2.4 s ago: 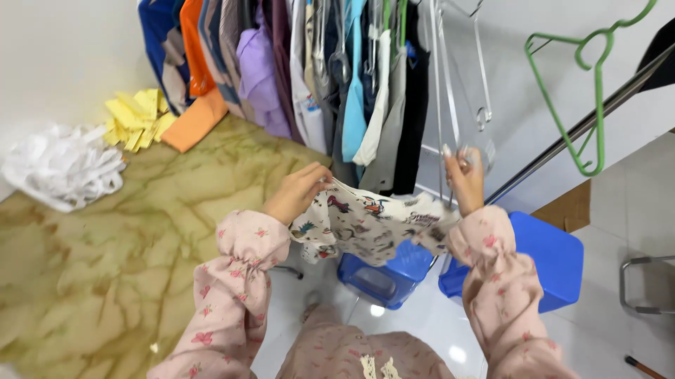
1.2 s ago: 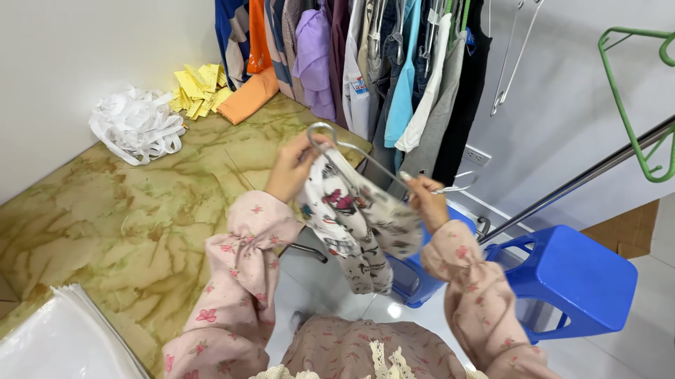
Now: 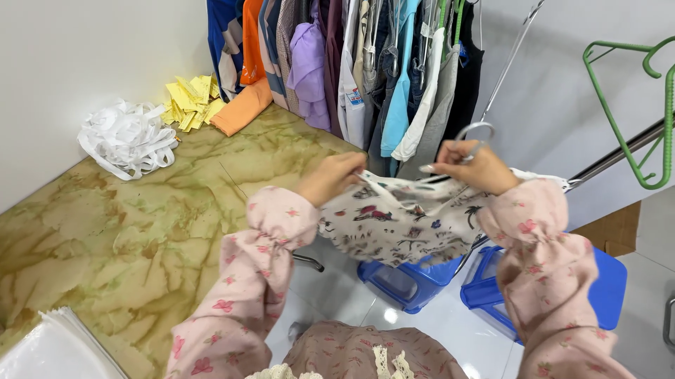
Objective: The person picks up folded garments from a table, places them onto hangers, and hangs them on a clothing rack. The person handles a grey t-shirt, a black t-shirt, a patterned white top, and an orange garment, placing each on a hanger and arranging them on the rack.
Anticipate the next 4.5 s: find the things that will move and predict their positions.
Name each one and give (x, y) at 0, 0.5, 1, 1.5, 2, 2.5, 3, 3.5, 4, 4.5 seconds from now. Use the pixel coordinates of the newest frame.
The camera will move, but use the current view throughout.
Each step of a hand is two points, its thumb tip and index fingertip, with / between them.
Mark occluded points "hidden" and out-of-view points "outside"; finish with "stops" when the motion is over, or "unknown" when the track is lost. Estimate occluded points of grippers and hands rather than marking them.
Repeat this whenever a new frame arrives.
patterned white top: (406, 223) (388, 227) (381, 220) (381, 208) (407, 222) (536, 285) (500, 255) (464, 248) (511, 221) (487, 204)
silver wire hanger: (459, 181) (422, 169) (398, 159) (376, 139) (432, 173) (538, 205) (502, 166) (487, 149) (523, 146) (512, 109)
left hand: (363, 181)/(361, 172) (332, 176)/(338, 171) (303, 167)/(304, 168) (292, 158)/(290, 159) (338, 175)/(337, 174) (427, 179)/(427, 174) (455, 189)/(452, 188) (496, 177)/(490, 179) (498, 169)/(503, 175) (479, 132)/(467, 121)
right hand: (431, 171)/(438, 171) (447, 182)/(435, 155) (484, 201)/(480, 193) (526, 199)/(528, 201) (483, 213)/(477, 208) (602, 257)/(599, 256) (513, 221)/(513, 198) (503, 195)/(504, 174) (556, 179)/(546, 171) (529, 150)/(526, 132)

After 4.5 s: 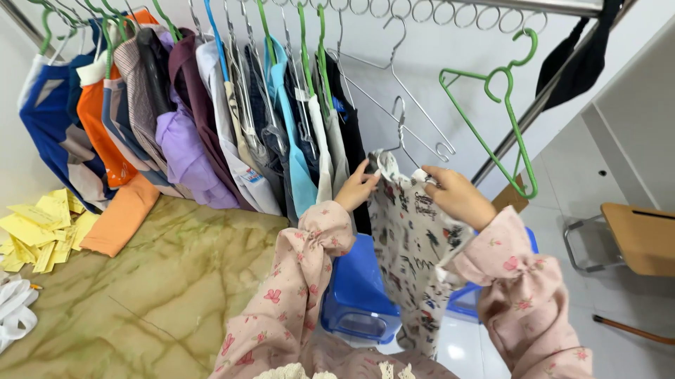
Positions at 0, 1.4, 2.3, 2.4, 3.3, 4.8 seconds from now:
patterned white top: (413, 247) (373, 188) stops
silver wire hanger: (402, 147) (346, 50) (346, 50) (346, 50) hidden hidden
silver wire hanger: (395, 97) (395, 97) (399, 120) (399, 126) (212, 233) (226, 233)
light orange garment: (119, 216) (119, 216) (119, 216) (119, 216) (119, 216) (157, 292)
left hand: (382, 173)/(369, 161) (360, 156)/(359, 150) (323, 208)/(326, 207) (312, 209)/(315, 209) (96, 309)/(115, 298) (163, 291)/(157, 289)
right hand: (429, 186)/(420, 167) (397, 128)/(418, 92) (404, 135)/(397, 129) (405, 148)/(398, 140) (228, 209)/(228, 225) (221, 224)/(227, 229)

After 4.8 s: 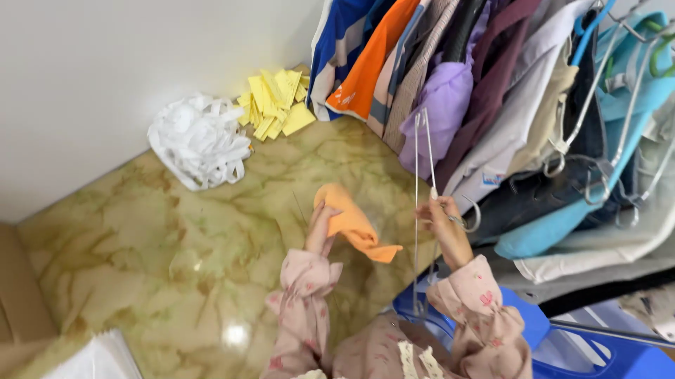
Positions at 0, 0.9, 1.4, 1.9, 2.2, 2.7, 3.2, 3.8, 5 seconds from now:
silver wire hanger: (426, 205) (427, 295) (420, 313) (420, 312) (450, 308) (440, 318) (459, 303) (463, 324) (463, 303)
light orange garment: (351, 221) (393, 369) outside outside outside outside outside outside outside
left hand: (338, 211)/(327, 200) (389, 335)/(345, 280) (342, 310)/(346, 282) (363, 332)/(406, 329) (405, 354)/(385, 310) (376, 298)/(400, 282) (383, 317)/(380, 294) (369, 311)/(367, 301) (406, 337)/(394, 315)
right hand: (433, 198)/(431, 203) (405, 309)/(426, 317) (390, 335)/(421, 336) (389, 330)/(415, 326) (411, 328)/(437, 322) (410, 333)/(430, 330) (416, 308)/(443, 313) (425, 329)/(453, 335) (428, 318)/(462, 327)

